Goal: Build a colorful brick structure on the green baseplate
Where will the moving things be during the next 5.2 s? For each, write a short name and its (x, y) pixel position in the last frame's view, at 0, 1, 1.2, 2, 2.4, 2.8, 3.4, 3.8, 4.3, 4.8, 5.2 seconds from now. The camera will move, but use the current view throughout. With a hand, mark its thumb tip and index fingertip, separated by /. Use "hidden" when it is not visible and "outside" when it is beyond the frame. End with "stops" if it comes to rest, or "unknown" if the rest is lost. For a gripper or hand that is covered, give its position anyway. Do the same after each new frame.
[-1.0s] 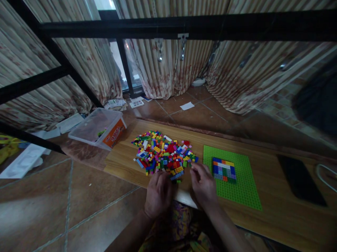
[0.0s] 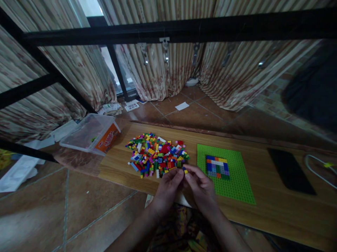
small blue brick: (184, 169) (187, 183) (186, 182) (185, 173) (185, 169) stops
small yellow brick: (186, 172) (191, 181) (192, 183) hidden hidden (209, 154) stops
small yellow brick: hidden (190, 167) (190, 167) (190, 167) (190, 167) (190, 167) (190, 167) (190, 167) (190, 167) (192, 171) (193, 176)
small white brick: hidden (188, 166) (188, 166) (188, 166) (188, 166) (188, 166) (188, 166) (188, 166) (188, 166) (188, 166) (191, 176)
left hand: (184, 171)/(187, 178) (193, 186)/(189, 187) (189, 185)/(187, 186) (182, 173)/(184, 171) (146, 167)/(145, 163) (123, 155)/(121, 153) (122, 147)/(120, 144) (121, 145)/(120, 143) (121, 145)/(120, 143) (121, 145)/(121, 143) (152, 167)/(152, 164)
right hand: (187, 174)/(183, 167) (192, 186)/(190, 191) (194, 182)/(191, 185) (223, 164)/(218, 162) (218, 156)/(214, 155) (210, 155)/(207, 154) (209, 156)/(206, 157) (209, 156)/(206, 156) (209, 160)/(206, 159) (190, 167)/(188, 168) (196, 179)/(191, 177)

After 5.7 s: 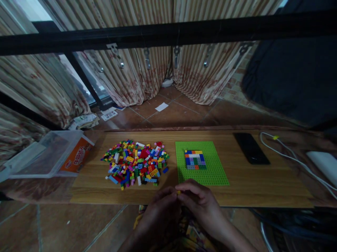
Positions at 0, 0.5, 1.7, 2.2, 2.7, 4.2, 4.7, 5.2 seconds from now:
small yellow brick: (179, 192) (185, 192) (188, 151) stops
left hand: (178, 195)/(179, 200) (183, 195)/(181, 200) (179, 190)/(176, 200) (179, 191)/(177, 200) (179, 191)/(177, 199) (179, 189)/(178, 198) (176, 187)/(178, 198) (172, 187)/(176, 194)
right hand: (179, 196)/(175, 193) (186, 193)/(184, 198) (189, 152)/(188, 154) (188, 151)/(190, 157) (189, 151)/(191, 157) unknown

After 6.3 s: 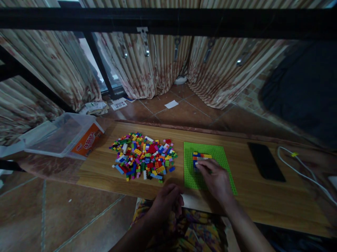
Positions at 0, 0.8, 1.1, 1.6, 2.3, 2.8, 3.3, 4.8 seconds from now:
small white brick: (196, 163) (198, 156) (197, 155) (196, 155) hidden hidden hidden hidden
left hand: (181, 188)/(182, 194) (181, 190)/(183, 194) (182, 189)/(183, 194) (181, 190)/(183, 195) (182, 190)/(183, 195) (182, 191)/(183, 196) (183, 193)/(183, 196) (182, 195)/(183, 196)
right hand: (198, 165)/(196, 165) (198, 156)/(197, 158) (198, 156)/(195, 158) (198, 157)/(195, 158) (198, 157)/(194, 159) (192, 165)/(188, 164) (176, 171)/(172, 172) (195, 155)/(194, 156)

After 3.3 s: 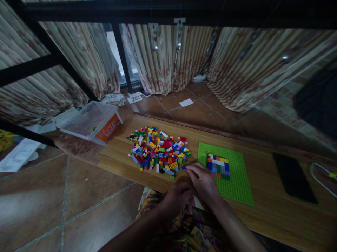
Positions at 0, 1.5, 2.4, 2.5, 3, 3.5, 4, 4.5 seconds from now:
right hand: (190, 169)/(185, 169) (212, 156)/(209, 157) (211, 155)/(210, 154) (211, 155)/(209, 154) (210, 156)/(208, 155) (215, 156)/(214, 152) (212, 154)/(209, 155) (209, 157)/(206, 155)

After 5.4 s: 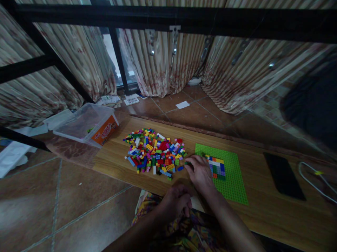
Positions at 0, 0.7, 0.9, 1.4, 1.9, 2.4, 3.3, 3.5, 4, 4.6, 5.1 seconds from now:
right hand: (187, 165)/(185, 163) (220, 166)/(218, 162) (225, 167)/(221, 163) (217, 162)/(214, 161) (215, 157)/(211, 157) (217, 156)/(214, 154) (216, 156)/(209, 153) (215, 155)/(208, 154) (213, 156)/(206, 151) (211, 155)/(208, 148) (210, 156)/(206, 149)

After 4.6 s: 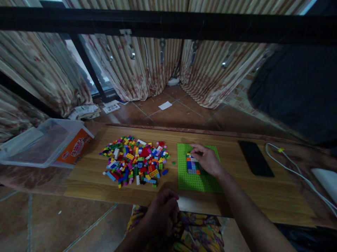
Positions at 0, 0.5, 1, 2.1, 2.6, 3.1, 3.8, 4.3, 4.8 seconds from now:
small green brick: (173, 162) (173, 162) (173, 162) (177, 167) (194, 158) (192, 156) (191, 157) hidden hidden
right hand: (192, 153)/(189, 147) (192, 154)/(188, 149) (196, 151)/(191, 149) (179, 169)/(175, 169) (196, 159)/(193, 159) (193, 157)/(192, 158) (193, 156)/(191, 159) (191, 156)/(190, 158) (177, 160)/(173, 160)

